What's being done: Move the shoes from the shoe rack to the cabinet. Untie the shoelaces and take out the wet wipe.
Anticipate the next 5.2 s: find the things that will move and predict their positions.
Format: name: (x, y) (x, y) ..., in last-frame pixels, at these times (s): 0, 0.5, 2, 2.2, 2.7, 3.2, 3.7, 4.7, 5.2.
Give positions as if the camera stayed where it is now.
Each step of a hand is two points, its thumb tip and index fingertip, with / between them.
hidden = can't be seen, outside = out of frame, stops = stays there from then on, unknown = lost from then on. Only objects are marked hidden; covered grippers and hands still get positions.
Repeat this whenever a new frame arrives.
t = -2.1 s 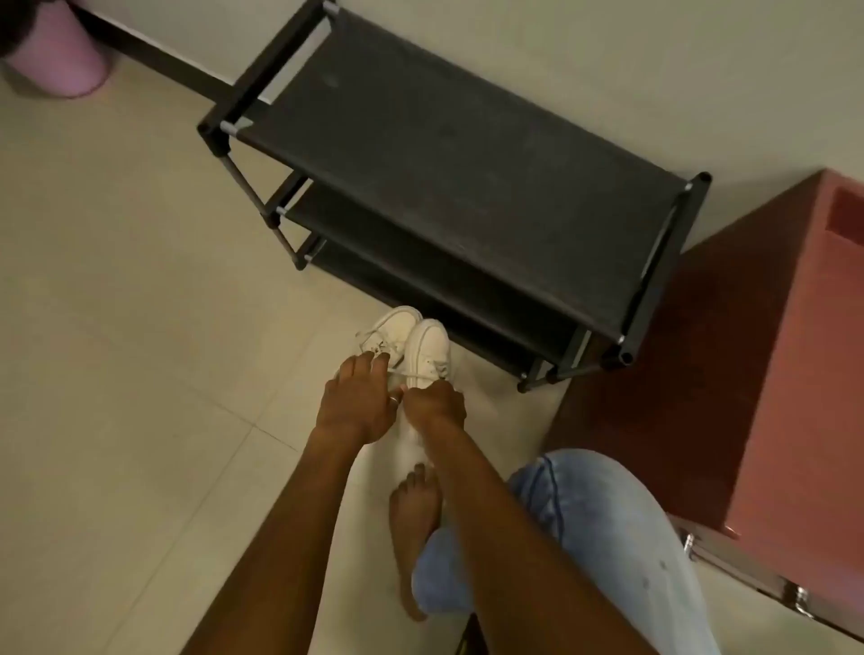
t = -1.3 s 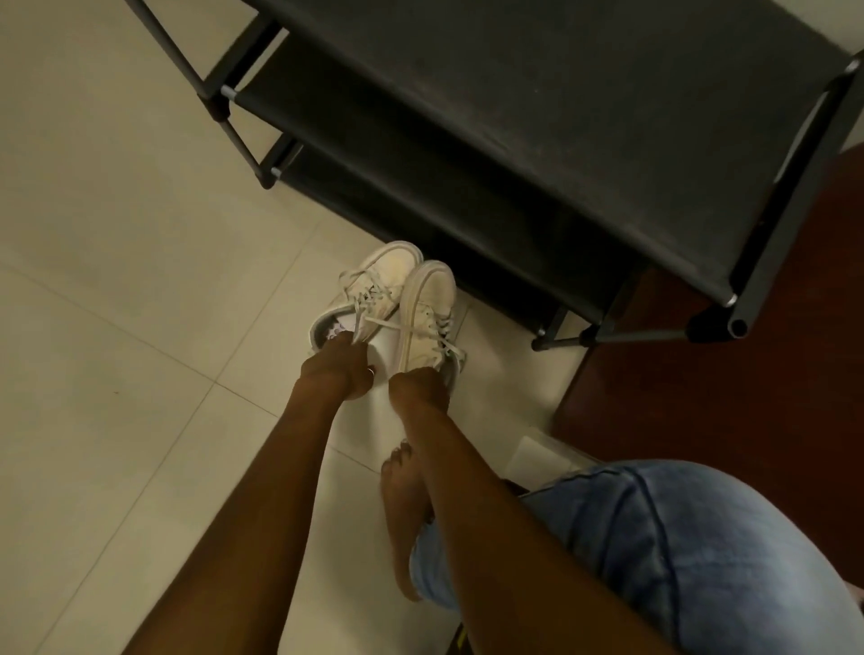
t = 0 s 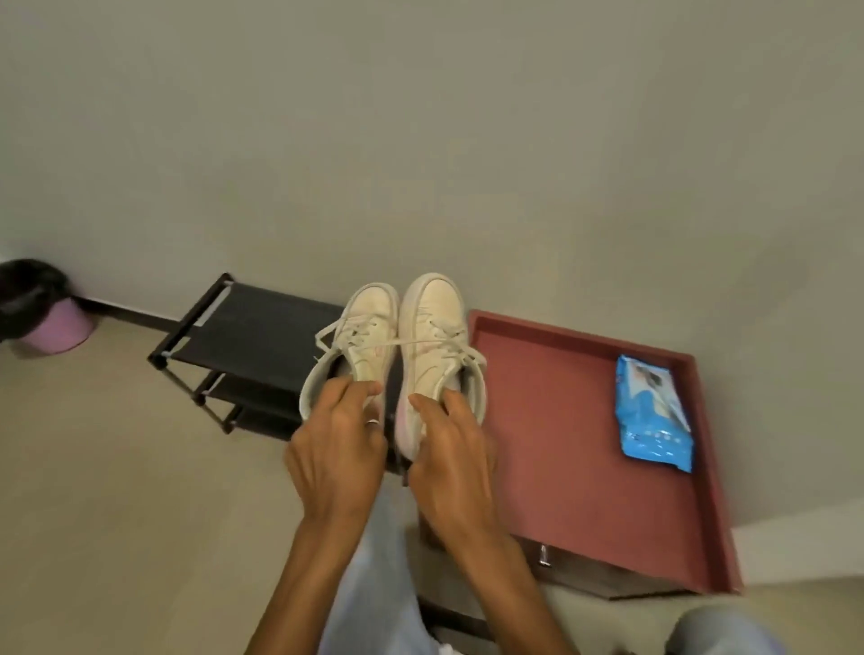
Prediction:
white sneaker: (354, 348) (531, 422) (507, 425) (504, 404) (511, 375) (505, 379) stops
white sneaker: (436, 351) (620, 438) (583, 457) (582, 456) (577, 460) (572, 458) (565, 468) (560, 473) (551, 475)
left hand: (369, 420)/(373, 397) (533, 501)/(548, 488) (515, 479)/(516, 454) (483, 437)/(491, 422) (485, 401)/(497, 386) (539, 509)/(535, 468) (513, 505)/(523, 482) (510, 509)/(511, 466) (511, 508)/(511, 478)
right hand: (427, 456)/(410, 406) (586, 511)/(576, 477) (573, 553)/(568, 512) (575, 542)/(567, 518) (542, 548)/(535, 520) (604, 502)/(609, 486) (588, 506)/(582, 503) (515, 449)/(511, 436) (543, 400)/(538, 388)

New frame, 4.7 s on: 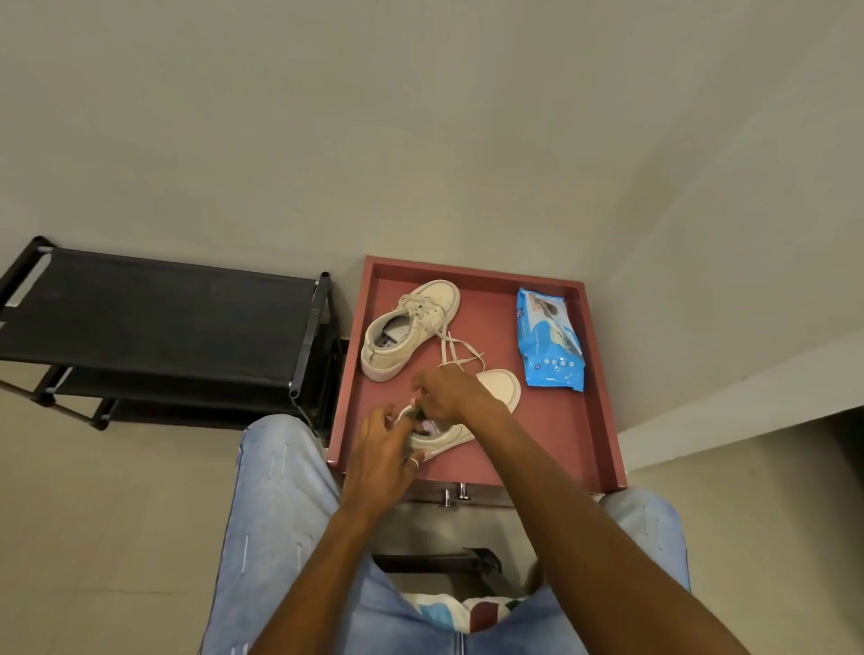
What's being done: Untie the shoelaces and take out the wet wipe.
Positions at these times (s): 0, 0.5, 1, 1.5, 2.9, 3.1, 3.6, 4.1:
white sneaker: (462, 416) (452, 421) (456, 416) (430, 391) (431, 385) (430, 387) (430, 388) (450, 413)
white wet wipe: hidden hidden hidden hidden (556, 329) (570, 323) (562, 324) (420, 404)
left hand: (419, 458)/(416, 416) (419, 458)/(417, 429) (430, 443)/(424, 432) (400, 387)/(380, 384) (405, 391)/(380, 380) (405, 392)/(381, 381) (409, 391)/(382, 380) (437, 436)/(397, 382)
right hand: (417, 400)/(414, 387) (439, 347)/(434, 335) (486, 351)/(473, 345) (543, 368)/(534, 380) (561, 338)/(567, 340) (567, 322)/(569, 333) (569, 326)/(566, 334) (443, 417)/(439, 404)

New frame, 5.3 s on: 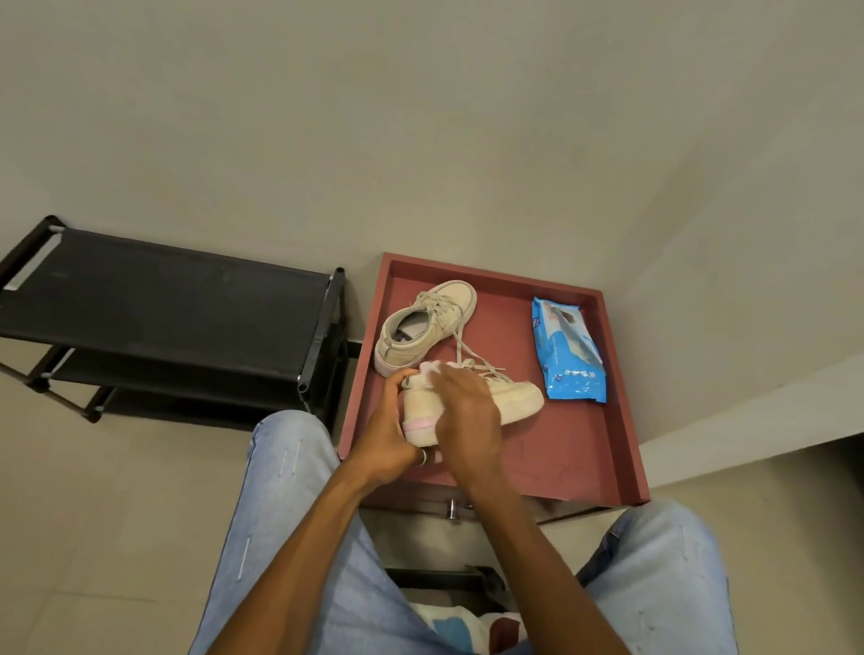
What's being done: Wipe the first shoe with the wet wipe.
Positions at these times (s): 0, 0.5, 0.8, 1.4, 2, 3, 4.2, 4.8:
white sneaker: (464, 405) (467, 404) (466, 407) (467, 414) (470, 423) (480, 419) (479, 407) (472, 410)
white wet wipe: (429, 371) (453, 367) (467, 369) (471, 377) (484, 396) (444, 403) (424, 402) (506, 401)
left hand: (440, 461)/(425, 372) (437, 458)/(429, 368) (432, 460)/(427, 372) (424, 454)/(417, 378) (411, 456)/(423, 384) (428, 455)/(427, 384) (430, 431)/(421, 382) (427, 460)/(425, 378)
right hand: (450, 418)/(430, 378) (473, 419)/(455, 377) (479, 423)/(463, 381) (489, 430)/(475, 382) (505, 442)/(487, 403) (448, 441)/(444, 405) (430, 442)/(424, 412) (504, 445)/(500, 413)

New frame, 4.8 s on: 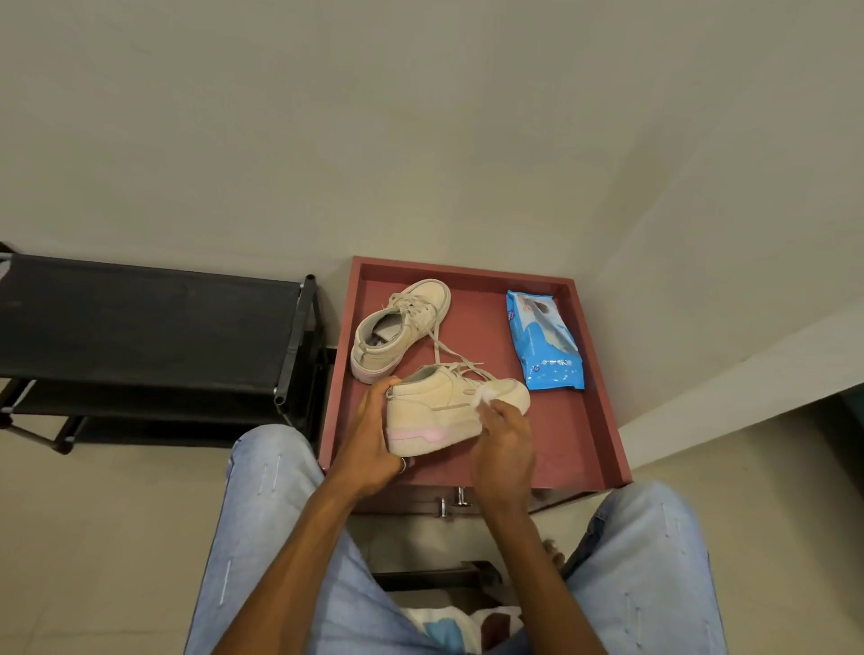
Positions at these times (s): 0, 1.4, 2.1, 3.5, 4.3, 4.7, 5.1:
white sneaker: (450, 409) (453, 429) (450, 433) (455, 423) (448, 410) (450, 397) (449, 395)
white wet wipe: (483, 397) (511, 404) (483, 407) (528, 397) (465, 406) (412, 410) (382, 422)
left hand: (409, 463)/(401, 381) (426, 469)/(411, 406) (424, 470)/(409, 413) (426, 462)/(408, 396) (422, 476)/(393, 379) (399, 464)/(395, 375) (412, 438)/(394, 369)
right hand: (485, 440)/(478, 409) (524, 440)/(509, 415) (497, 427)/(481, 416) (537, 406)/(530, 405) (463, 432)/(464, 418) (430, 440)/(422, 417) (395, 454)/(377, 425)

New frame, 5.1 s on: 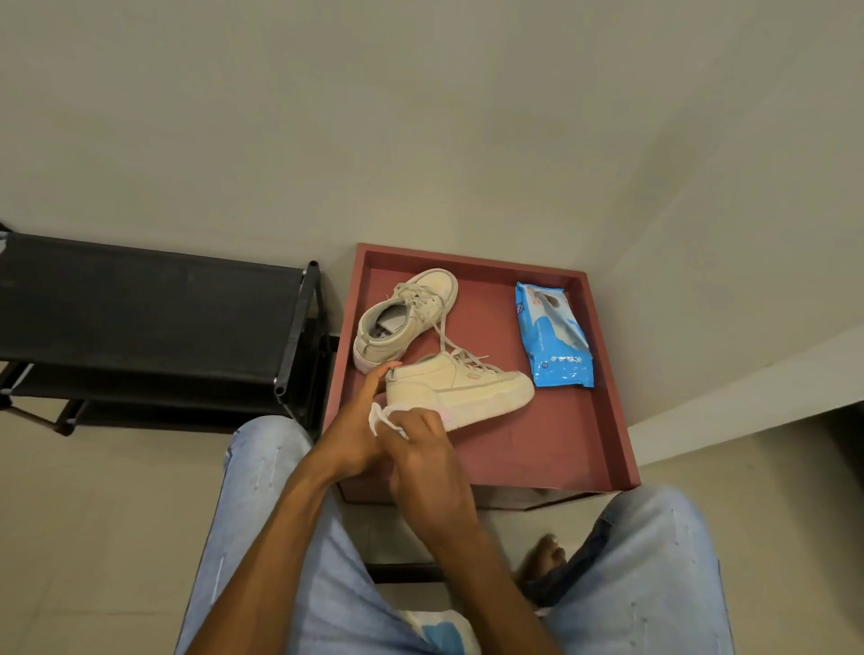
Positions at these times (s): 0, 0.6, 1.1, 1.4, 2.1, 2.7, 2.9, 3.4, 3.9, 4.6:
white wet wipe: (385, 419) (409, 417) (428, 410) (498, 394) (532, 387) (521, 369) (462, 404) (519, 379) (523, 367) (520, 376)
left hand: (415, 435)/(398, 363) (408, 451)/(400, 367) (413, 454)/(390, 366) (438, 452)/(394, 377) (435, 445)/(397, 384) (439, 436)/(393, 382) (438, 440)/(394, 380) (437, 442)/(396, 376) stops
right hand: (398, 452)/(380, 421) (437, 441)/(419, 412) (424, 435)/(422, 415) (508, 409)/(502, 396) (535, 395)/(535, 389) (523, 390)/(521, 389) (461, 427)/(462, 414) (521, 401)/(516, 391) (533, 383)/(524, 370) (532, 407)/(526, 383)

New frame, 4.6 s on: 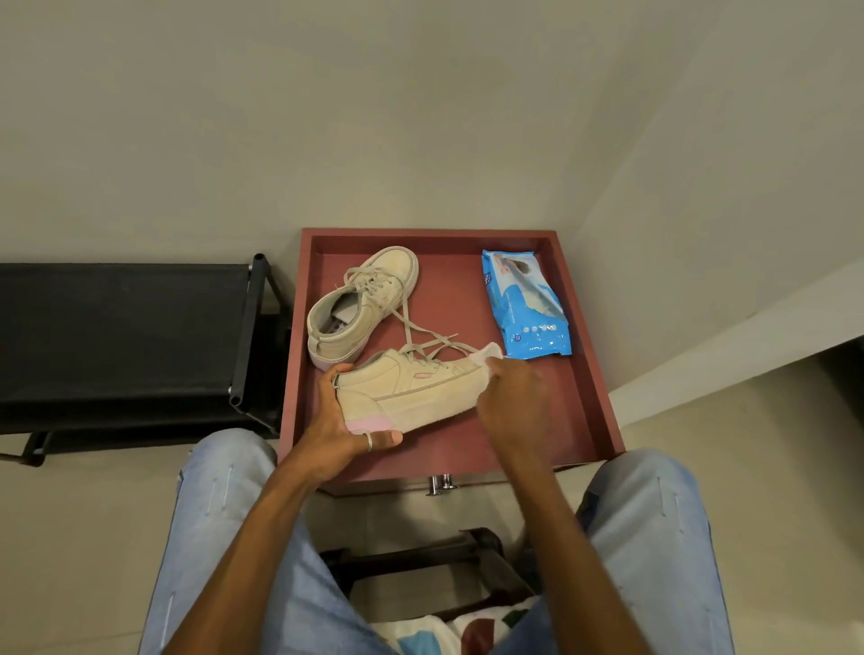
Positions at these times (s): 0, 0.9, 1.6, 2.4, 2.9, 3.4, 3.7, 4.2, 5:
white sneaker: (412, 390) (418, 390) (399, 394) (396, 396) (425, 387) (437, 379) (417, 392) (419, 387) (445, 379)
white wet wipe: (487, 355) (498, 354) (413, 343) (435, 359) (462, 363) (431, 409) (416, 337) (417, 320) (479, 370)
left hand: (398, 441)/(354, 369) (407, 454)/(359, 356) (404, 454)/(376, 353) (400, 456)/(371, 346) (447, 448)/(410, 322) (454, 429)/(428, 330) (447, 445)/(422, 340) (453, 422)/(432, 338) (466, 465)/(409, 337)
right hand: (503, 388)/(495, 362) (509, 371)/(506, 354) (431, 382)/(418, 351) (447, 384)/(433, 363) (468, 388)/(453, 368) (460, 433)/(440, 400) (443, 366)/(422, 347) (435, 353)/(425, 330) (440, 389)/(493, 330)

